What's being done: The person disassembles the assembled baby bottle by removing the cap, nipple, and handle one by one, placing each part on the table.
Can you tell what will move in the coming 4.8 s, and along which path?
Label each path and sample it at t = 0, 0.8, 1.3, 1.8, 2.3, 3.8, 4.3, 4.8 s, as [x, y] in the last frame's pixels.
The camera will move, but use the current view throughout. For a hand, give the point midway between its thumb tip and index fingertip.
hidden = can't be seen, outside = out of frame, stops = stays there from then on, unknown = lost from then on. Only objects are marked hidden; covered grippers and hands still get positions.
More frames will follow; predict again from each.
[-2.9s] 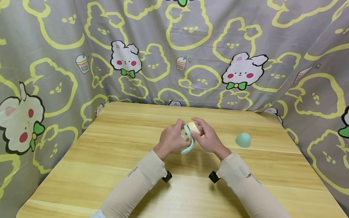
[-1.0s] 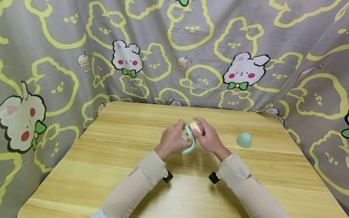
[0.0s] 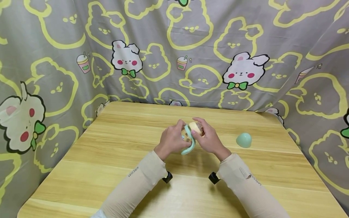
nipple with cream collar and straw: [195, 128] [195, 128] [196, 127] [196, 128] [197, 128] [200, 126] [203, 124] [206, 122]
right hand: [193, 125] [193, 125] [192, 125] [193, 126] [192, 124] [196, 123] [199, 121] [202, 120]

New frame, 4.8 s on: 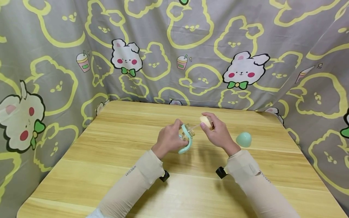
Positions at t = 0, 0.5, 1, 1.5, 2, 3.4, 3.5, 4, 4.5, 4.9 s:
nipple with cream collar and straw: [206, 122] [209, 120] [211, 118] [213, 117] [215, 115] [218, 116] [217, 116] [216, 121] [212, 124] [209, 125]
right hand: [202, 119] [205, 117] [207, 115] [210, 114] [212, 113] [214, 113] [214, 113] [212, 118] [208, 120] [206, 121]

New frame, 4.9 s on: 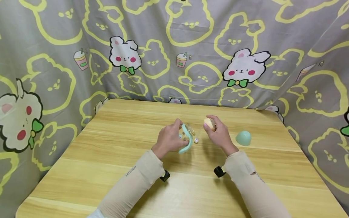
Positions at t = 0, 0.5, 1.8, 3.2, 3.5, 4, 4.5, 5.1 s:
nipple with cream collar and straw: [209, 124] [216, 126] [222, 132] [222, 137] [221, 137] [222, 137] stops
right hand: [206, 120] [212, 123] [221, 129] [220, 134] [220, 135] [221, 133] [223, 131] [222, 125]

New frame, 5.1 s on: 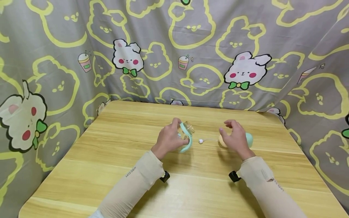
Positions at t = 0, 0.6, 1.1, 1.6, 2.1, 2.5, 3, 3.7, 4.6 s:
mint green bottle handle ring: [187, 131] [186, 127] [187, 126] [187, 125] [187, 123] stops
right hand: [223, 126] [202, 134] [194, 139] [194, 137] [194, 135] stops

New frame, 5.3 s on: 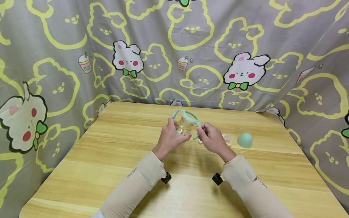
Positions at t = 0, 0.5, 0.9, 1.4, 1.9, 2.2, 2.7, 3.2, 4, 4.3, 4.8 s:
clear baby bottle body: [183, 128] [181, 129] [179, 128] [176, 127] [174, 126] stops
mint green bottle handle ring: [190, 117] [190, 116] [192, 117] [191, 120] [189, 124] [187, 127] [185, 130] [184, 133] [183, 136] stops
left hand: [184, 130] [181, 131] [179, 132] [177, 130] [174, 129] [172, 128] stops
right hand: [198, 131] [198, 129] [199, 129] [198, 132] [195, 135] [193, 137] [190, 140] [188, 141] stops

